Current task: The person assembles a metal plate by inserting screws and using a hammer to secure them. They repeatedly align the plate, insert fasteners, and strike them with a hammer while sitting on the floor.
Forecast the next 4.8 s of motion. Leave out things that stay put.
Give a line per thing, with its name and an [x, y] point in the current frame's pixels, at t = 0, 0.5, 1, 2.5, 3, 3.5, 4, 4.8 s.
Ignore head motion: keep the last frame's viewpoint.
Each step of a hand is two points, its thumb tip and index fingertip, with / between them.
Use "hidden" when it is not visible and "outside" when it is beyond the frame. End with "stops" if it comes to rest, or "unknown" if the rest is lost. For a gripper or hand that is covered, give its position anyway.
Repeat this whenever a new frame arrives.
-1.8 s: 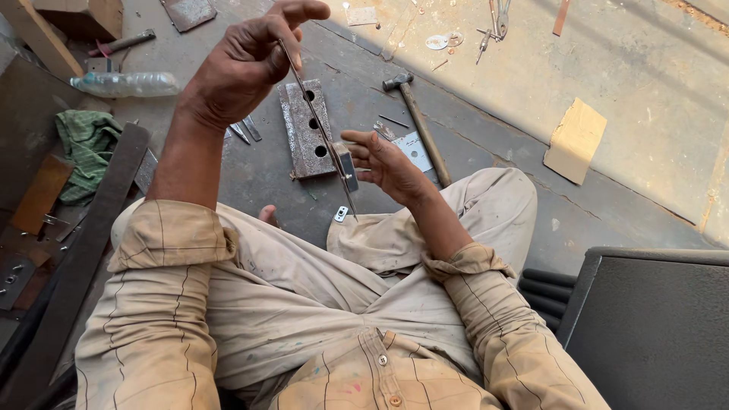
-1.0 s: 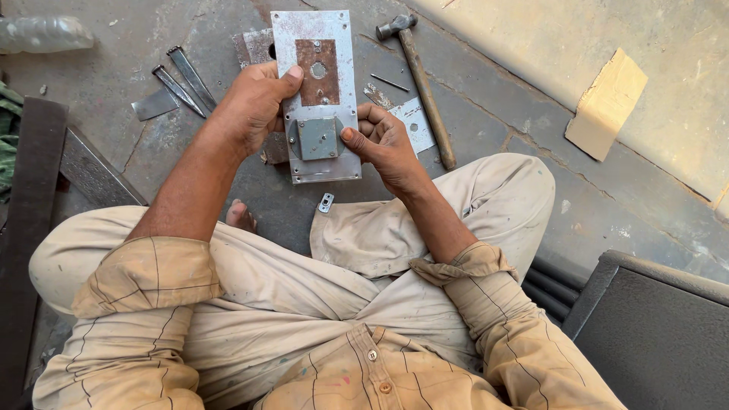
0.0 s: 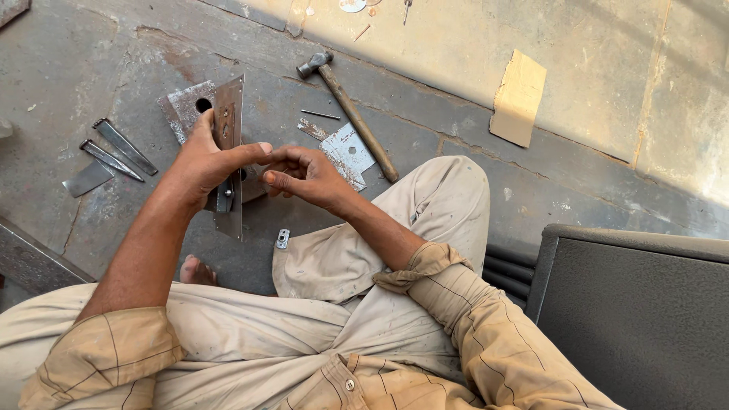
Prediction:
rectangular metal lock plate: [229, 157] [232, 148] [191, 127] [209, 205] [244, 271] [238, 300] [262, 289] [250, 282]
T-handle tap wrench: [407, 8] [398, 23] [392, 32] [219, 261] [189, 341] [162, 333] [225, 310] [211, 325]
left hand: [266, 149]/[218, 111] [256, 131]/[221, 99] [123, 68]/[222, 61] [144, 170]/[245, 126] [217, 224]/[299, 232] [207, 254]/[280, 242] [248, 224]/[303, 244] [231, 232]/[283, 253]
right hand: [266, 173]/[259, 159] outside [385, 41]/[400, 18] [279, 194]/[259, 176] [279, 269]/[265, 252] [250, 303]/[231, 289] [272, 253]/[266, 263] [263, 294]/[235, 282]

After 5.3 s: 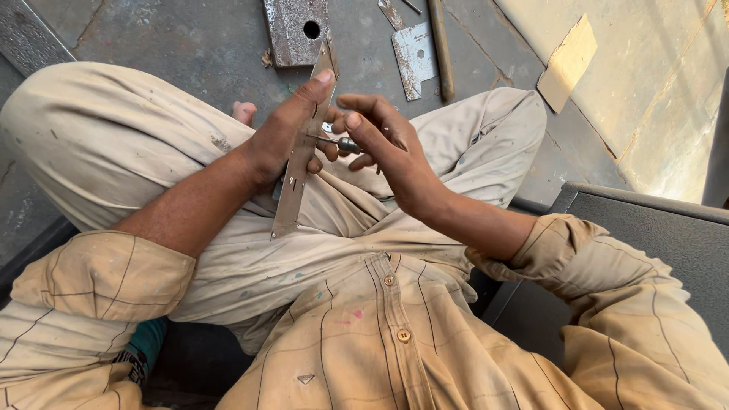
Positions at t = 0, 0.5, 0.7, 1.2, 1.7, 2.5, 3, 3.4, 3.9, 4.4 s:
rectangular metal lock plate: [303, 142] [294, 138] [300, 146] [297, 136] [296, 141] [336, 137] [335, 140] [321, 139] [301, 158] [281, 138]
T-handle tap wrench: [349, 145] [349, 142] [349, 141] [350, 139] [360, 146] [373, 156] [373, 156] [371, 151] [353, 142] [332, 118]
left hand: [322, 72]/[346, 117] [309, 68]/[334, 118] [314, 87]/[337, 125] [311, 69]/[331, 99] [315, 79]/[329, 114] [379, 181]/[334, 54] [370, 172]/[333, 54] [360, 155]/[321, 43] [316, 90]/[318, 68] [285, 51]/[310, 93]
right hand: [352, 121]/[339, 103] [326, 148]/[306, 129] [327, 154]/[310, 136] [354, 164]/[349, 103] [336, 153]/[315, 137] [396, 171]/[384, 145] [409, 142]/[383, 130] [378, 171]/[382, 140] [354, 159]/[338, 131] [368, 111]/[334, 105]

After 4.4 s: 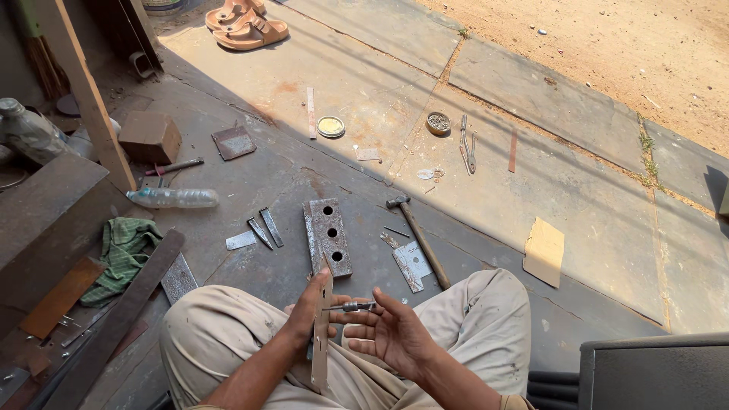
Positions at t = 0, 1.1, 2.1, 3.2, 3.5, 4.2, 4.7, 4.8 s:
rectangular metal lock plate: [321, 328] [322, 327] [322, 326] [320, 326] [318, 328] [309, 316] [308, 317] [307, 323]
T-handle tap wrench: [354, 306] [353, 307] [358, 311] [342, 325] [343, 329] [338, 329] [345, 307] [352, 298]
left hand: [323, 270]/[343, 296] [322, 267]/[336, 289] [332, 269]/[340, 296] [326, 270]/[345, 294] [323, 270]/[343, 302] [281, 260]/[331, 255] stops
right hand: [377, 297]/[356, 298] [374, 313]/[366, 310] [376, 305]/[365, 305] [345, 341]/[343, 316] [347, 331]/[348, 317] [336, 336]/[329, 318] [343, 308]/[337, 302] [349, 301]/[348, 289]

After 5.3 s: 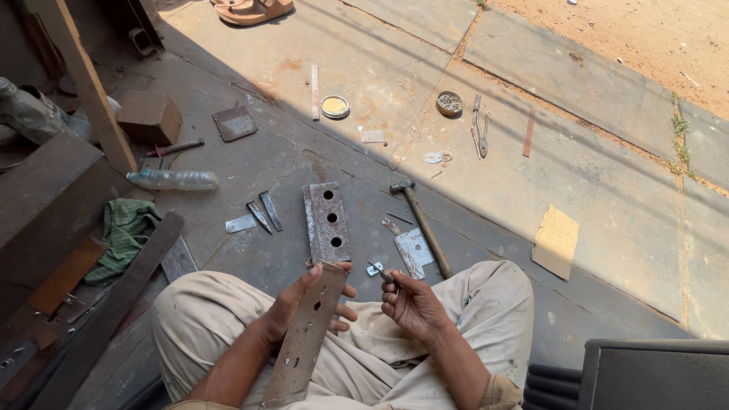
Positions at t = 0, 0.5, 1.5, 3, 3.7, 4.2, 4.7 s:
rectangular metal lock plate: [305, 336] [298, 341] [301, 342] [318, 362] [321, 364] [323, 352] [316, 355]
T-handle tap wrench: [385, 276] [377, 279] [381, 314] [343, 318] [345, 309] [348, 302] [338, 311]
left hand: [315, 264]/[347, 267] [314, 260]/[348, 272] [312, 259]/[356, 281] [341, 276]/[361, 300] [344, 278]/[363, 304] [336, 265]/[364, 298] [338, 269]/[363, 301]
right hand: [398, 272]/[391, 276] [385, 278]/[395, 288] [370, 318]/[365, 307] [349, 318]/[343, 320] [353, 321]/[349, 324] [338, 324]/[348, 267] [348, 324]/[335, 308]

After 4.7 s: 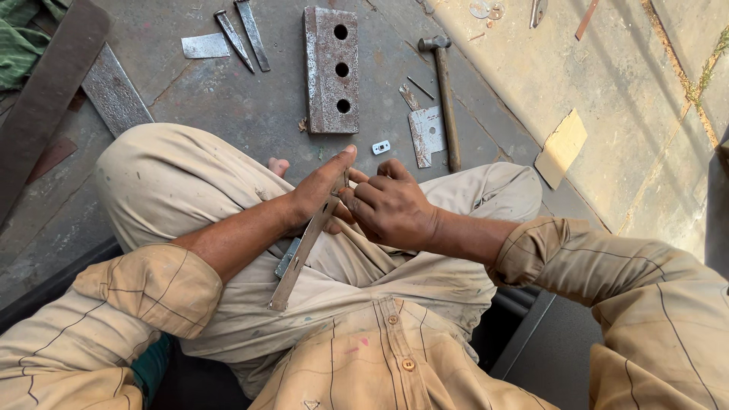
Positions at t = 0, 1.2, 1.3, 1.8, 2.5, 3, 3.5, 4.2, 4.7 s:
rectangular metal lock plate: [310, 237] [320, 237] [318, 237] [309, 239] [315, 233] [319, 239] [317, 231] [323, 238] [344, 231]
T-handle tap wrench: [345, 198] hidden hidden hidden [377, 207] [374, 198] [379, 203] [381, 210] [399, 206]
left hand: [350, 147]/[366, 183] [366, 183]/[367, 193] [369, 184]/[370, 196] [368, 165]/[371, 192] [360, 172]/[369, 175] [363, 175]/[365, 170] [354, 170]/[365, 166] [371, 188]/[361, 166] [387, 215]/[375, 141]
right hand: [355, 214]/[343, 195] [363, 208]/[364, 210] [364, 203]/[358, 203] [373, 207]/[352, 193] [370, 205]/[361, 198] [402, 192]/[386, 205] [382, 237]/[397, 198] [416, 198]/[391, 218] [440, 194]/[409, 215]

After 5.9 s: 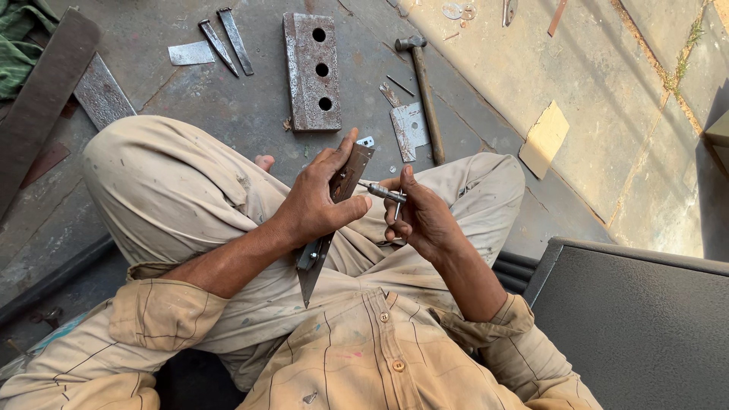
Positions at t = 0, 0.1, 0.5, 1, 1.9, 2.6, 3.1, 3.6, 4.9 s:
rectangular metal lock plate: [331, 222] [329, 221] [324, 214] [337, 218] [306, 205] [298, 191] [299, 183] [293, 192] [294, 189]
T-handle tap wrench: [383, 191] [380, 188] [374, 180] [383, 191] [357, 162] [343, 141] [340, 138] [341, 148] [386, 135]
left hand: [364, 205]/[349, 130] [363, 202]/[347, 128] [355, 187]/[339, 128] [369, 210]/[348, 129] [329, 144]/[336, 153] [316, 126]/[317, 137] [316, 119]/[317, 139] [323, 127]/[312, 144] [323, 132]/[300, 139]
right hand: [415, 168]/[383, 190] [413, 169]/[376, 184] [378, 209]/[397, 170] [410, 196]/[394, 194] [386, 174]/[389, 140] [387, 140]/[367, 133] [383, 137]/[380, 116] [373, 132]/[363, 118] [414, 146]/[392, 138]

